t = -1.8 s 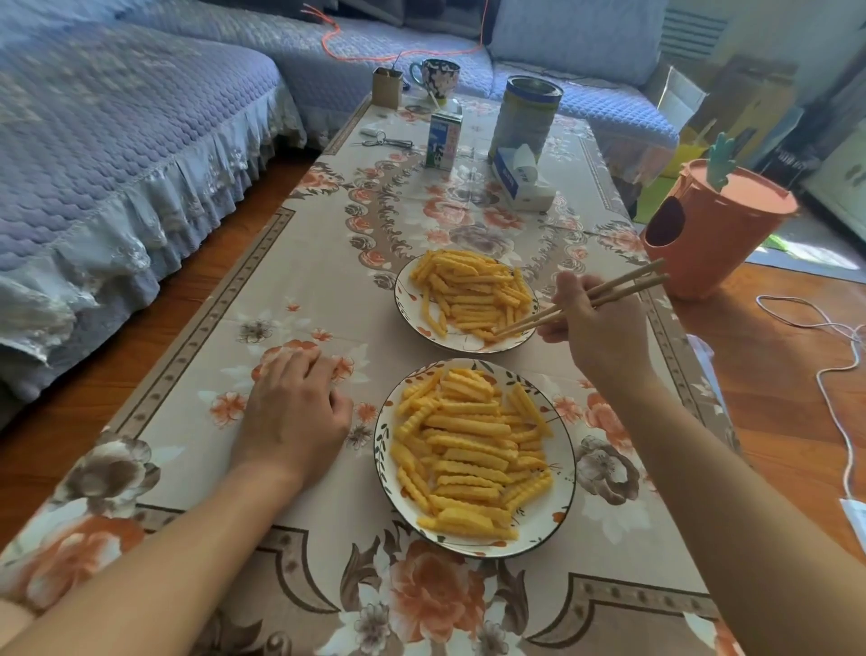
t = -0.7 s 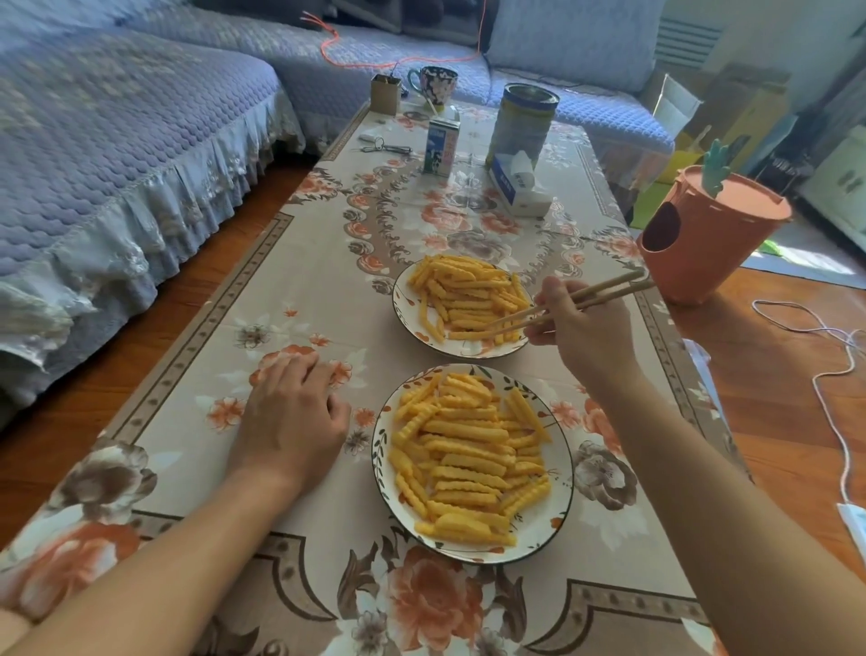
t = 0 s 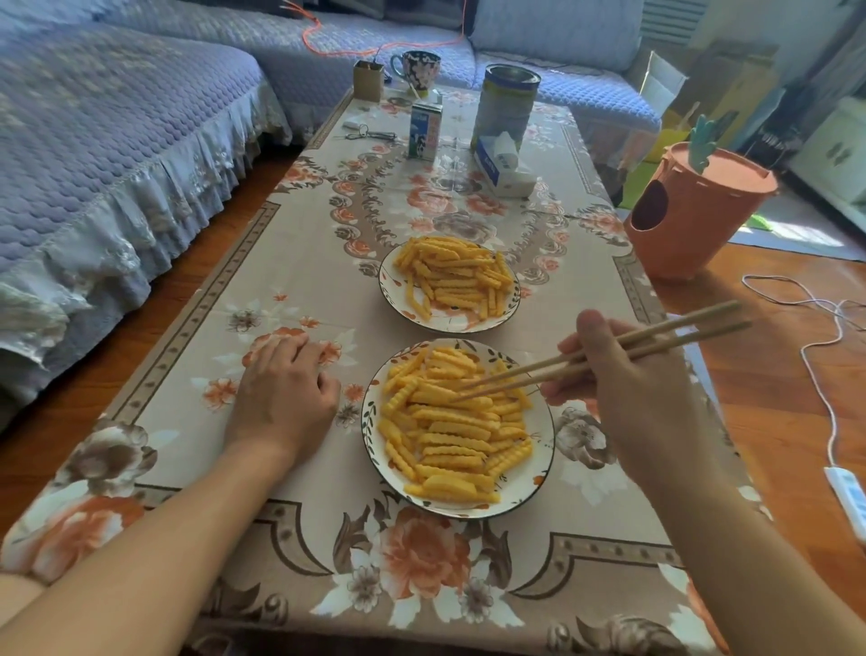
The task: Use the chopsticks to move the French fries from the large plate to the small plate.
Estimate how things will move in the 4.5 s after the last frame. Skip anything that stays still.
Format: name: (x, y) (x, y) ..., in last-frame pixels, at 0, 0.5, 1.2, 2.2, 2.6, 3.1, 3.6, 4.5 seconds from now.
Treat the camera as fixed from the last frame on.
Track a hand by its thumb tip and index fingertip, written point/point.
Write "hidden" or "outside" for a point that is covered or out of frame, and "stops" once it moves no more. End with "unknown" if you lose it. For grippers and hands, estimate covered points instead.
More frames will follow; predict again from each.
wooden chopsticks: (602, 354) (633, 357) (539, 282) (607, 398) (593, 306) (532, 262) (616, 295) (657, 311)
crinkle-cut French fry: hidden hidden (460, 313) (453, 437) stops
crinkle-cut French fry: hidden hidden hidden hidden (474, 309) (464, 310) (483, 349) hidden
right hand: (585, 308)/(562, 348) (610, 317)/(589, 346) (527, 254)/(515, 279) (571, 358)/(559, 392) (583, 269)/(562, 293) (525, 217)/(515, 266) (604, 252)/(581, 294) (648, 272)/(619, 299)

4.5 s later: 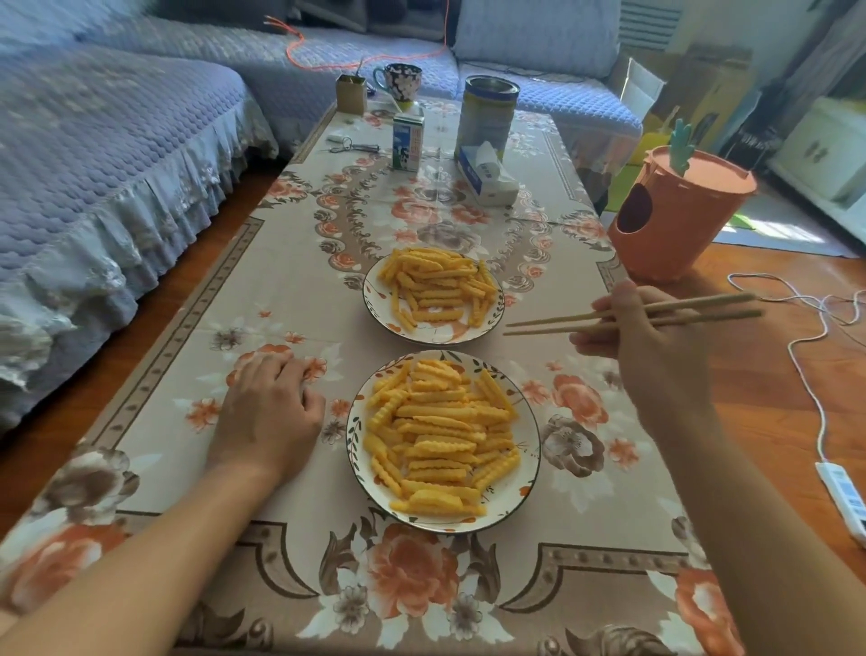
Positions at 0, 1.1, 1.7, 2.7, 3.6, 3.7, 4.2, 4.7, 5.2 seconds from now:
wooden chopsticks: (633, 318) (601, 346) (645, 325) (538, 271) (596, 273) (563, 276) (533, 276) (576, 314) (504, 271)
crinkle-cut French fry: hidden hidden hidden (452, 321) (452, 321) (452, 321) (448, 325) (460, 372) hidden
right hand: (622, 280)/(596, 307) (598, 297)/(565, 341) (645, 281)/(609, 315) (532, 234)/(517, 272) (579, 237)/(559, 272) (552, 239)/(536, 274) (526, 237)/(512, 276) (563, 271)/(547, 311) (492, 236)/(478, 266)

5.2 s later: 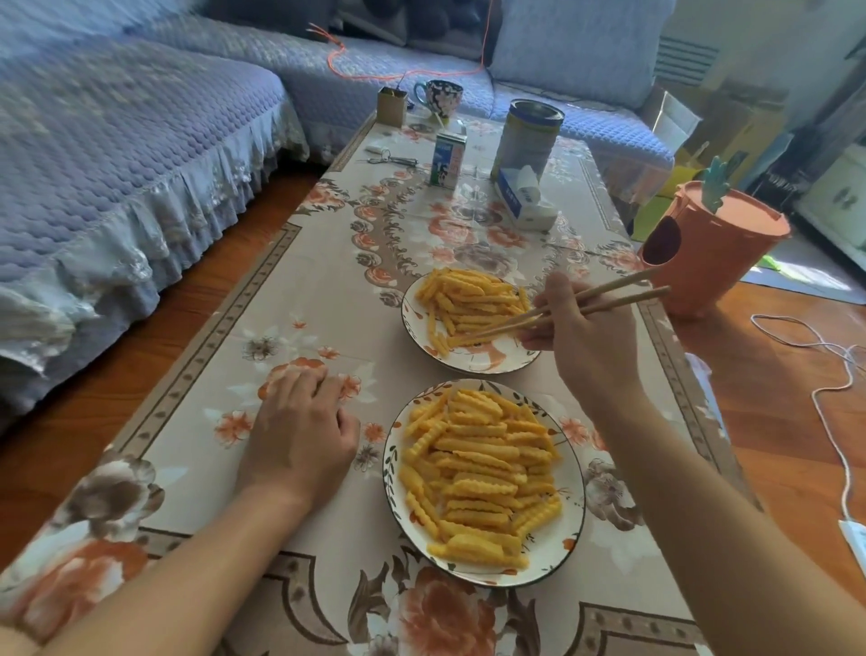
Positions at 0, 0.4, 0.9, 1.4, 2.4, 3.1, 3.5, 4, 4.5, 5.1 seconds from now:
wooden chopsticks: (564, 310) (510, 297) (553, 357) (584, 315) (538, 305) (606, 402) (559, 311) (586, 319) (613, 408) (569, 305)
crinkle-cut French fry: (470, 339) (462, 341) (419, 455) hidden hidden hidden hidden hidden hidden hidden
crinkle-cut French fry: hidden hidden hidden (468, 348) (457, 347) (481, 469) hidden hidden hidden hidden
crinkle-cut French fry: hidden hidden hidden hidden hidden (468, 346) (468, 346) (478, 360) (471, 440) hidden
left hand: (340, 413)/(337, 388) (338, 414)/(334, 392) (338, 416)/(334, 391) (339, 414)/(336, 388) (339, 413)/(338, 385) (310, 351)/(302, 337) (305, 363)/(331, 328) (323, 354)/(342, 349) (328, 382)/(347, 378) (342, 384)/(343, 364)
right hand: (555, 272)/(535, 301) (494, 265)/(480, 294) (528, 303)/(515, 363) (558, 280)/(537, 315) (531, 268)/(512, 303) (596, 351)/(568, 394) (551, 278)/(531, 308) (580, 275)/(551, 319) (594, 357)/(572, 397) (556, 275)/(540, 299)

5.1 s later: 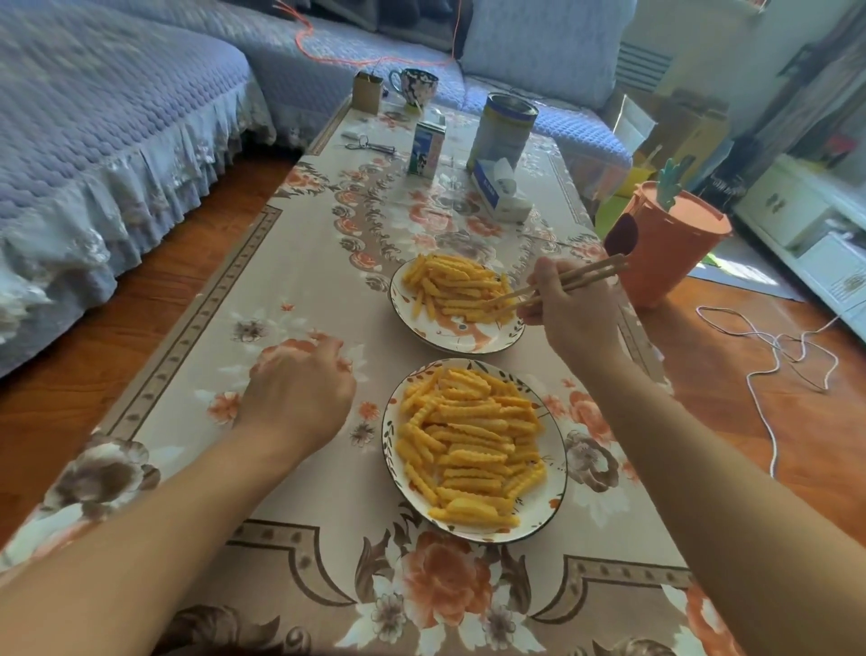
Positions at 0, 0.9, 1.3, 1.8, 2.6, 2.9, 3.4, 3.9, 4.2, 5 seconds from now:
wooden chopsticks: (556, 285) (563, 399) (606, 359) (499, 272) (638, 336) (618, 387) (554, 307) (484, 252) (560, 299) (619, 330)
crinkle-cut French fry: (483, 312) (427, 462) hidden hidden hidden hidden hidden hidden hidden hidden
crinkle-cut French fry: hidden hidden hidden (450, 307) (480, 378) (473, 440) hidden hidden hidden hidden
left hand: (340, 362)/(338, 344) (355, 397)/(348, 372) (364, 401)/(355, 371) (367, 402)/(364, 368) stops
right hand: (545, 257)/(529, 280) (549, 351)/(524, 398) (592, 312)/(567, 350) (486, 244)/(475, 271) (627, 290)/(599, 332) (607, 347)/(587, 383) (544, 277)/(526, 300) (465, 229)/(455, 271) (561, 263)/(537, 297) (609, 290)/(585, 324)

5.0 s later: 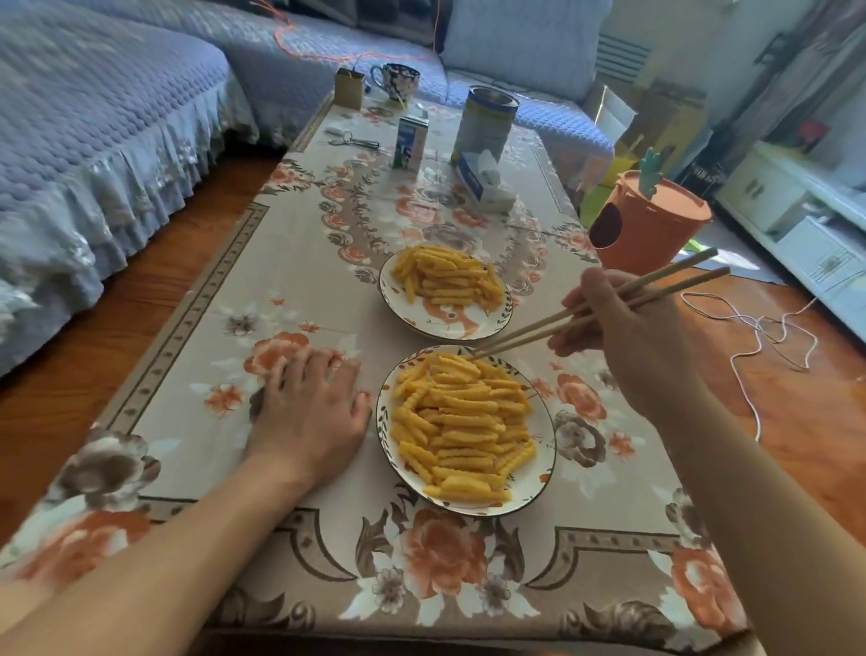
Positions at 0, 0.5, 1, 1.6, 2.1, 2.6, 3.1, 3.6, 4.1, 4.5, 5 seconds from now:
wooden chopsticks: (598, 308) (464, 247) (535, 274) (614, 337) (557, 279) (541, 278) (622, 344) (652, 326) (541, 271) (560, 278) (599, 342)
crinkle-cut French fry: hidden (403, 285) (433, 313) (479, 390) hidden hidden hidden hidden hidden hidden hidden
crinkle-cut French fry: hidden hidden hidden hidden (459, 296) (455, 305) (472, 407) (466, 429) (466, 429) (466, 429) hidden
crinkle-cut French fry: hidden hidden hidden hidden hidden hidden hidden hidden (468, 299) (460, 315) (464, 411)
right hand: (587, 270)/(566, 304) (451, 216)/(438, 250) (531, 239)/(511, 274) (603, 297)/(584, 331) (546, 254)/(527, 273) (532, 254)/(517, 277) (609, 299)/(584, 344) (626, 288)/(603, 316) (525, 248)/(511, 271) (559, 242)/(537, 275) (578, 302)/(563, 341)

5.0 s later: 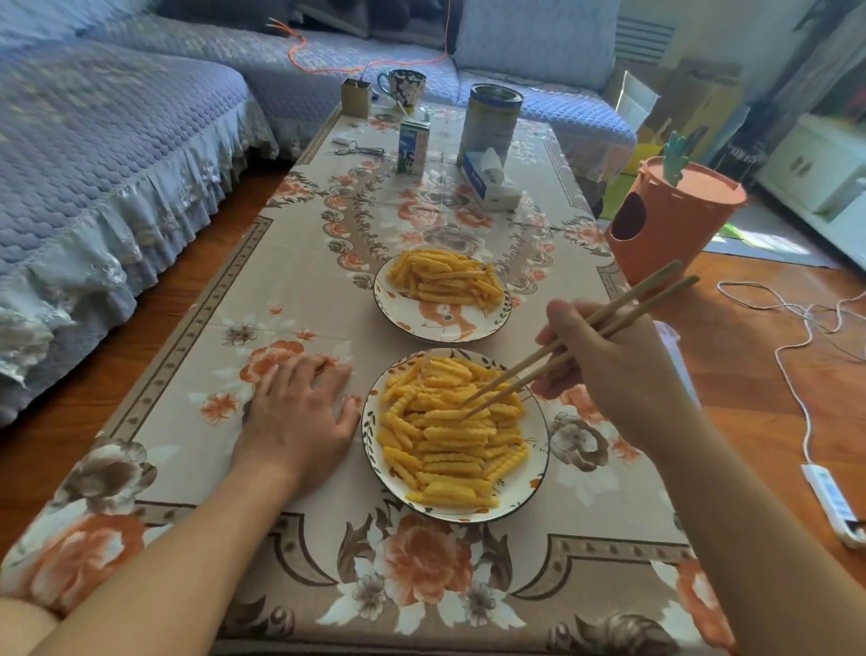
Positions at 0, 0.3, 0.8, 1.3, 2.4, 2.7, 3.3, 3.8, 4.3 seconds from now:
wooden chopsticks: (579, 342) (607, 304) (526, 269) (519, 276) (635, 317) (544, 271) (510, 260) (598, 269) (613, 411)
long crinkle-cut French fry: hidden (445, 296) (445, 296) (443, 319) (449, 462) (449, 462) (449, 462) (449, 462) hidden
long crinkle-cut French fry: hidden hidden hidden hidden hidden hidden (447, 278) (447, 319) (451, 445)
right hand: (556, 300)/(543, 342) (592, 262)/(572, 297) (511, 247)/(498, 267) (511, 244)/(497, 274) (618, 277)/(592, 309) (531, 246)/(515, 265) (498, 236)/(495, 261) (587, 225)/(560, 265) (600, 367)/(573, 397)

